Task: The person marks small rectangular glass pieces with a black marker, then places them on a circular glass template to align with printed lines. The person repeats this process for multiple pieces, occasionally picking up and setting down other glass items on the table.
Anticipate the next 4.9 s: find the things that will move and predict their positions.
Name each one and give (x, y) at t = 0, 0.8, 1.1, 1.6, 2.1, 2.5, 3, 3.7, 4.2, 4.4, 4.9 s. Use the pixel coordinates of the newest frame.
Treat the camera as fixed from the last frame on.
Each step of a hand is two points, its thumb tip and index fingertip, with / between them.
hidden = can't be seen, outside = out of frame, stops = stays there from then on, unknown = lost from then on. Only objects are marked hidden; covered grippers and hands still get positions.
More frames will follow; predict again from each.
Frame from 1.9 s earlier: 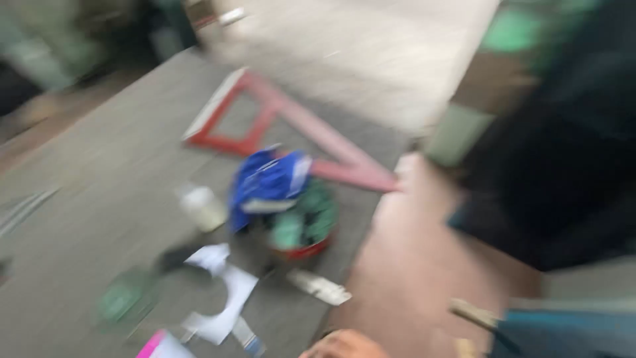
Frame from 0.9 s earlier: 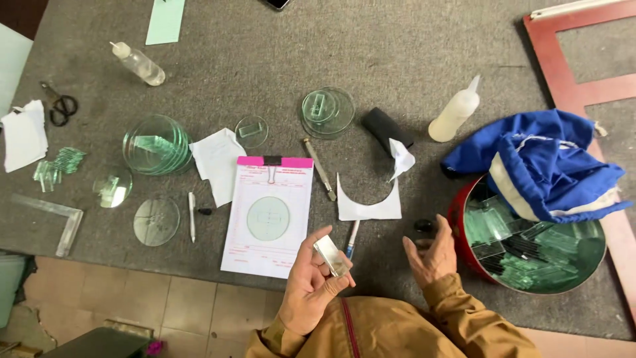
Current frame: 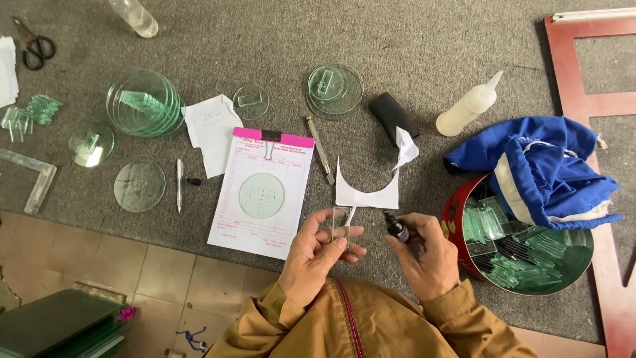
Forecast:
small rectangular glass piece: (341, 229) (333, 250) (333, 254) (332, 260) (333, 259) (333, 255) (335, 255) (339, 253) (341, 254) stops
small black glue bottle: (397, 229) (363, 278) (362, 279) (359, 284) (358, 280) (362, 275) (363, 275) (370, 277) (368, 273) (369, 274) (373, 271)
left hand: (345, 239)/(344, 216) (328, 277)/(333, 240) (329, 277)/(334, 242) (326, 285)/(331, 249) (328, 281)/(334, 248) (329, 276)/(334, 244) (334, 276)/(337, 245) (335, 275)/(339, 243) (337, 276)/(342, 243) stops
right hand: (388, 240)/(406, 221) (347, 284)/(361, 266) (345, 281)/(360, 268) (341, 287)/(358, 272) (339, 281)/(356, 269) (343, 277)/(359, 264) (345, 278)/(361, 265) (351, 278)/(369, 267) (350, 276)/(368, 264) (349, 276)/(368, 264) (354, 273)/(371, 263)

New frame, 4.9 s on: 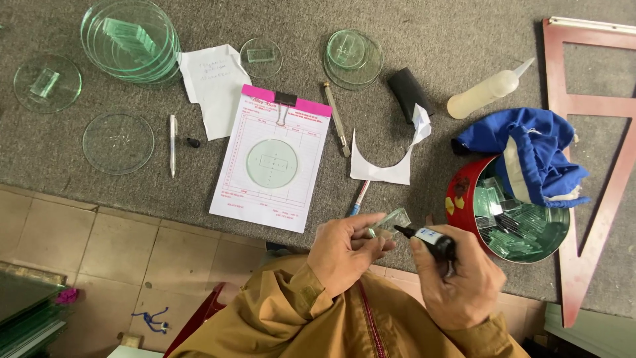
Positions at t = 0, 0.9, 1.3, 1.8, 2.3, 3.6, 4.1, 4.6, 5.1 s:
small rectangular glass piece: (389, 224) (387, 225) (390, 227) (388, 229) (390, 226) (337, 211) (346, 233) (348, 232) (358, 237)
small black glue bottle: (432, 241) (435, 246) (431, 246) (433, 245) (439, 246) (420, 192) (429, 185) stops
left hand: (384, 247)/(388, 216) (389, 238)/(389, 217) (385, 246)/(390, 219) (386, 244)/(389, 219) (387, 241)/(389, 215) (336, 221)/(333, 204) (335, 240)/(340, 227) (336, 238)/(341, 226) (346, 240)/(352, 230)
right hand: (415, 242)/(430, 232) (421, 246)/(436, 234) (413, 245)/(428, 235) (412, 246)/(428, 234) (423, 244)/(436, 236) (413, 196)/(424, 187) (419, 183)/(435, 182) (420, 213)/(445, 201) (376, 249)/(376, 224)

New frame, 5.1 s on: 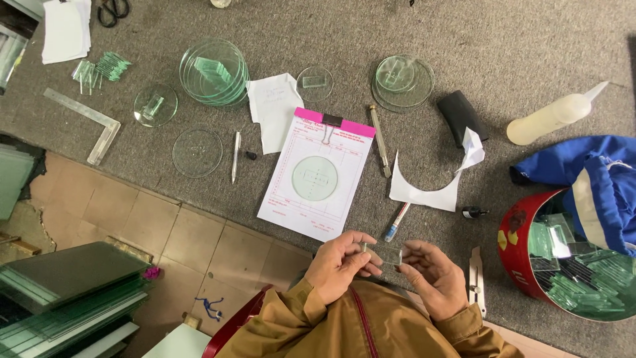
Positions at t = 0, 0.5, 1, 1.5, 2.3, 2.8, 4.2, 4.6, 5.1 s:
small rectangular glass piece: (383, 255) (391, 257) (372, 246) (301, 243) (299, 240) (299, 243) (300, 241) (298, 242) (294, 236)
left hand: (369, 255)/(376, 246) (379, 259)/(387, 247) (360, 249)/(364, 236) (290, 242)/(294, 233) (287, 240)/(291, 234) (289, 242)/(292, 236) (289, 243)/(293, 235) (288, 244)/(294, 233) (286, 235)/(293, 225)
right hand: (402, 269)/(406, 245) (402, 275)/(403, 252) (383, 263)/(386, 244) (310, 259)/(319, 244) (307, 254)/(316, 243) (308, 256)/(317, 246) (307, 255)/(318, 245) (303, 257)/(316, 243) (312, 241)/(319, 228)

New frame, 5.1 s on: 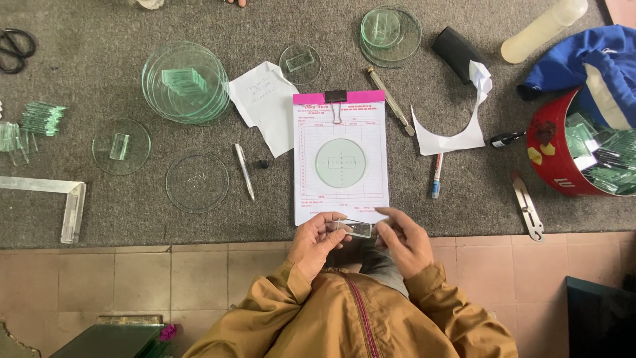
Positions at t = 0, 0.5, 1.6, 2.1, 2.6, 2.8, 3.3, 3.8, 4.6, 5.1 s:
small rectangular glass piece: (354, 229) (334, 226) (362, 220) (379, 215) (370, 219) (368, 221) (375, 226) (368, 224) (332, 200) (354, 208)
left hand: (344, 231)/(346, 218) (326, 229)/(326, 218) (354, 216)/(354, 206) (339, 181)/(334, 162) (359, 235)/(356, 204) (355, 229)/(355, 206) (364, 233)/(363, 214) (360, 228)/(356, 211) (323, 197)/(318, 201) (345, 202)/(341, 210)
right hand: (379, 225)/(376, 210) (359, 168)/(348, 145) (376, 233)/(378, 218) (388, 227)/(389, 217) (381, 230)/(385, 217) (379, 234)/(385, 217) (385, 239)/(393, 221) (381, 236)/(385, 219) (359, 186)/(353, 167) (367, 220)/(361, 204)

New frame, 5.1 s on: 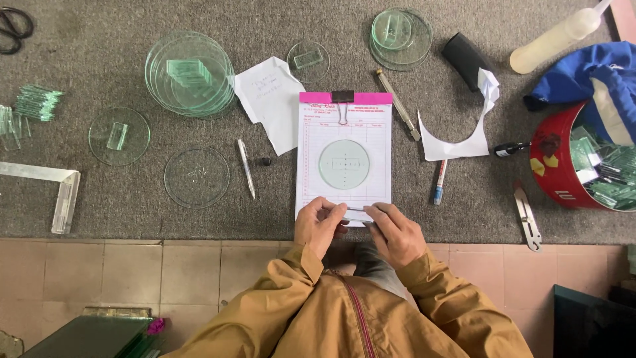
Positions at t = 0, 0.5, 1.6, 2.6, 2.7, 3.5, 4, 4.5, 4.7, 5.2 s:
small rectangular glass piece: (357, 214) (350, 173) (346, 164) stops
left hand: (349, 207)/(344, 215) (332, 175)/(319, 154) (337, 169)/(336, 156) (336, 169)/(336, 156) (336, 170)/(336, 156) (337, 169)/(338, 156) (337, 168)/(338, 156) (336, 167)/(337, 156) (336, 167)/(337, 155) (339, 172)/(335, 152)
right hand: (370, 226)/(364, 210) (362, 176)/(364, 163) (354, 169)/(356, 156) (356, 169)/(361, 150) (365, 166)/(370, 148) (360, 169)/(361, 153) (359, 167)/(359, 156) (359, 167)/(359, 156) (361, 168)/(362, 153) (361, 170)/(368, 151)

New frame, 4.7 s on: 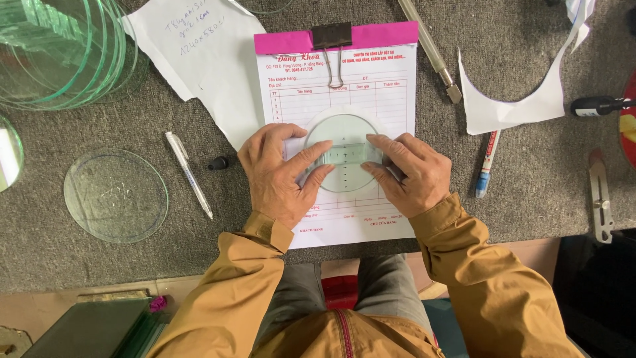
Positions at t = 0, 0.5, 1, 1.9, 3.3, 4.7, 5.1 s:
left hand: (330, 162)/(329, 143) (335, 169)/(325, 139) (331, 165)/(328, 140) (335, 165)/(329, 139) (310, 160)/(304, 132) (305, 154)/(301, 136) (314, 153)/(301, 138)
right hand: (368, 160)/(368, 137) (369, 167)/(380, 135) (360, 165)/(372, 143) (368, 156)/(397, 124) (384, 148)/(399, 124) (378, 154)/(389, 151) (377, 157)/(388, 153)

